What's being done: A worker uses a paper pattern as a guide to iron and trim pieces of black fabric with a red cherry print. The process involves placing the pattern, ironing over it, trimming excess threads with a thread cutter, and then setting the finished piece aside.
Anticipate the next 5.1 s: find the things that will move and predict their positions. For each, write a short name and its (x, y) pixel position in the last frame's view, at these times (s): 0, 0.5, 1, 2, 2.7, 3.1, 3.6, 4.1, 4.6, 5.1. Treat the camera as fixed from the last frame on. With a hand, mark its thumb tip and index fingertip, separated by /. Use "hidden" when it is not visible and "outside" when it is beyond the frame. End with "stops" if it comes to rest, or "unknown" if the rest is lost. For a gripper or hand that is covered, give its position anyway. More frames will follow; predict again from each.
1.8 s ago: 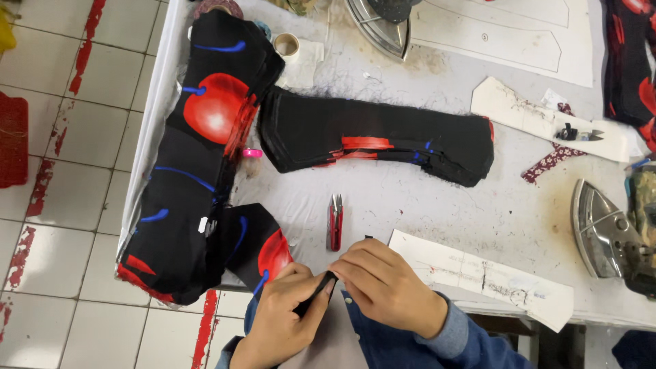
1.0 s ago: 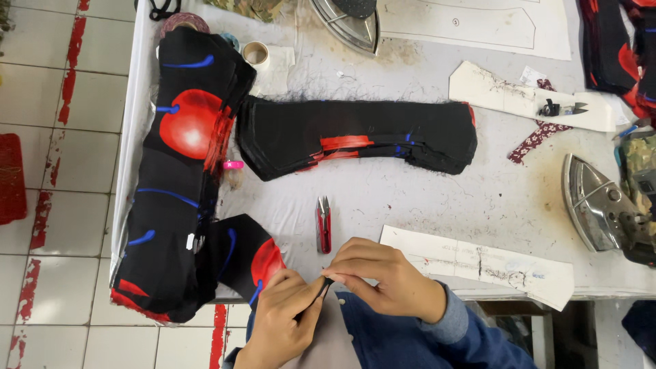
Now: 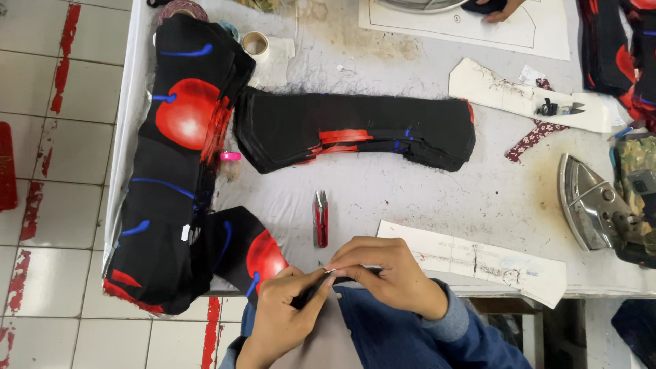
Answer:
black cherry-print fabric piece: (254, 252) (238, 266) (310, 257) (423, 245) (435, 204) (438, 205) (446, 206) (444, 204) (450, 207) (450, 207)
white paper pattern: (474, 260) (474, 260) (474, 260) (474, 260) (474, 260) (474, 260) (474, 260) (503, 254) (487, 260) (487, 284)
left hand: (332, 283)/(336, 270) (292, 355)/(292, 353) unknown
right hand: (338, 268)/(329, 269) (322, 284)/(319, 290) (252, 253)/(249, 257) (555, 234)/(545, 225) (552, 239)/(548, 219) (517, 221)/(520, 203) (542, 253)/(554, 239) (544, 271)/(570, 260) (547, 281)/(564, 287) (575, 295)/(558, 290)

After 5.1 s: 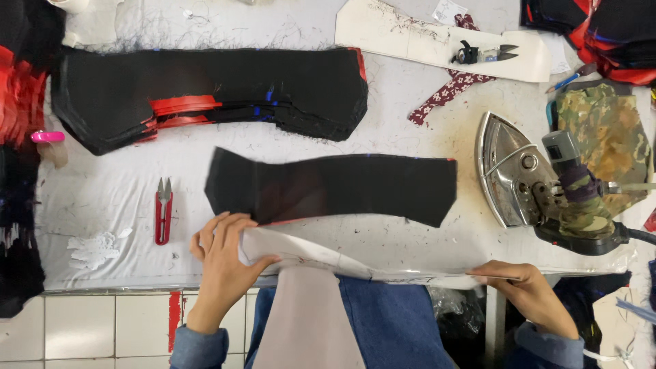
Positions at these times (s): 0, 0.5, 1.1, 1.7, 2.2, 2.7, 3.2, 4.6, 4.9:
black cherry-print fabric piece: (333, 186) (346, 189) (323, 178) (331, 179) (321, 178) stops
white paper pattern: (369, 272) (369, 254) (366, 249) (366, 249) (366, 249) (369, 250) (337, 177) (327, 174) (327, 175)
left hand: (281, 260)/(255, 226) (239, 194)/(219, 186) (190, 176)/(195, 175) (214, 157)/(213, 147) (200, 168)/(196, 153) (257, 229)/(240, 220) (203, 175)/(212, 189) (216, 164)/(208, 177) (218, 164)/(209, 178)
right hand: (481, 278)/(466, 273) (468, 268)/(473, 264) (455, 167)/(453, 176) (450, 174)/(453, 188) (459, 213)/(466, 211) (453, 261)/(499, 244) (437, 177)/(468, 173) (426, 212)/(431, 193) (429, 212)/(431, 195)

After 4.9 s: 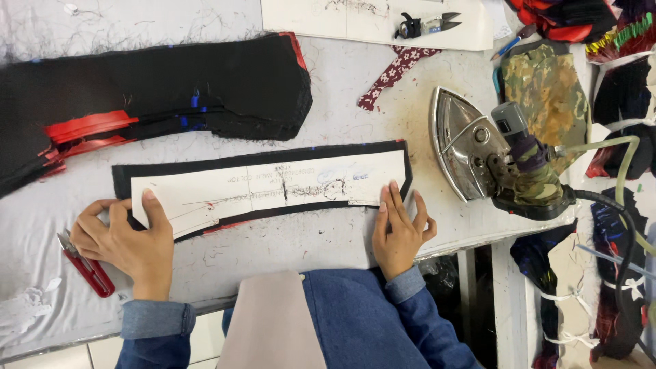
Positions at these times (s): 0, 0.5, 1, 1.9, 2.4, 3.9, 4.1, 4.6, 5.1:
left hand: (145, 193)/(137, 210) (151, 207)/(129, 215) (143, 201)/(130, 206) (144, 209)/(127, 213) (146, 206)/(135, 210) (150, 204)/(130, 216) (149, 204)/(128, 213) (150, 205)/(132, 216) (124, 211)/(114, 215)
right hand: (384, 206)/(384, 188) (380, 207)/(380, 189) (375, 207)/(378, 188) (389, 205)/(411, 183) (385, 210)/(386, 190) (429, 207)/(428, 189) (421, 218)/(426, 197) (398, 215)/(393, 200) (373, 187)/(381, 166)

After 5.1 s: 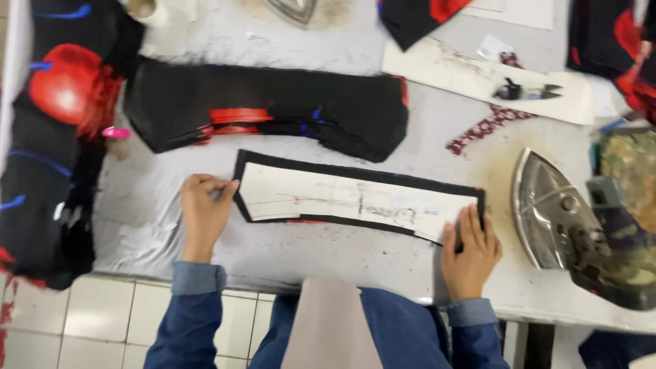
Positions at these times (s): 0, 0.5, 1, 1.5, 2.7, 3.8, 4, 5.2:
red thread snips: hidden (196, 214) (196, 214) (196, 214) (196, 214) (196, 214) (196, 214) (391, 275)
left hand: (239, 185)/(232, 186) (237, 202)/(232, 193) (247, 219)/(248, 222) (246, 206)/(238, 194) (246, 205)/(240, 219) (229, 180)/(224, 173) (239, 171)/(232, 161) (387, 262)/(391, 264)
right hand: (450, 227)/(463, 210) (452, 228)/(466, 211) (465, 233)/(481, 215) (485, 254)/(500, 238) (491, 267)/(490, 251) (442, 253)/(458, 235) (446, 252)/(465, 235) (417, 251)/(389, 241)

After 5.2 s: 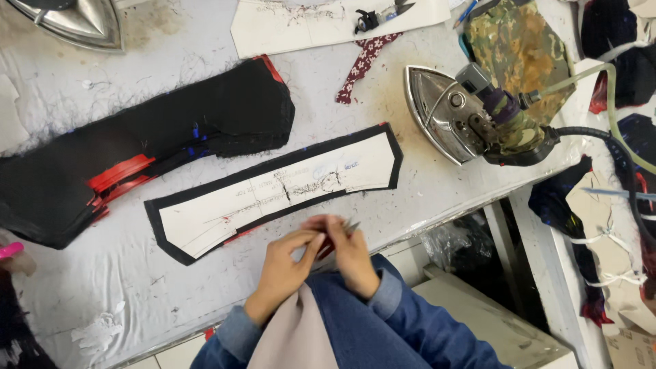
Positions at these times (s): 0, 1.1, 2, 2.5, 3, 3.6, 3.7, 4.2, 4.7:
red thread snips: (332, 243) (315, 230) (174, 320) (293, 252) (356, 226) (349, 214) (352, 214) (350, 211) (347, 210)
right hand: (333, 215)/(311, 218) (305, 215)/(290, 211) (137, 338)/(136, 338) (294, 239)/(288, 254) (359, 209)/(347, 236) (355, 198)/(341, 219) (356, 197)/(341, 218) (353, 197)/(343, 220) (349, 195)/(341, 218)

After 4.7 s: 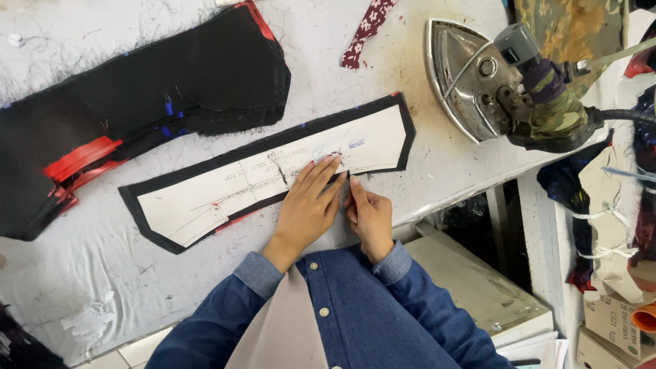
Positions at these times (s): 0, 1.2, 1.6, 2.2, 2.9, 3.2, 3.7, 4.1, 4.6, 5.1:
red thread snips: (352, 197) (282, 242) (235, 243) (231, 241) (232, 240) (233, 247) (131, 259) stops
steam iron with camouflage-wrapped handle: (504, 87) (504, 87) (504, 87) (504, 87) (504, 87) (504, 87) (504, 87) (504, 87) (504, 87) (453, 148)
left hand: (339, 187)/(348, 171) (234, 250)/(232, 234) (222, 243)/(210, 218) (220, 242)/(209, 217) (221, 243)/(210, 219) (179, 252)/(177, 233) (158, 244)/(156, 230) (286, 205)/(275, 188) (332, 175)/(315, 167) (331, 170)/(315, 169)
right hand: (354, 178)/(345, 204) (292, 223)/(282, 246) (246, 227)/(240, 254) (244, 223)/(240, 252) (242, 222)/(242, 248) (237, 238)/(241, 255) (244, 248)/(231, 237) (345, 178)/(346, 175) (466, 69)/(495, 41) (451, 194)/(444, 159)

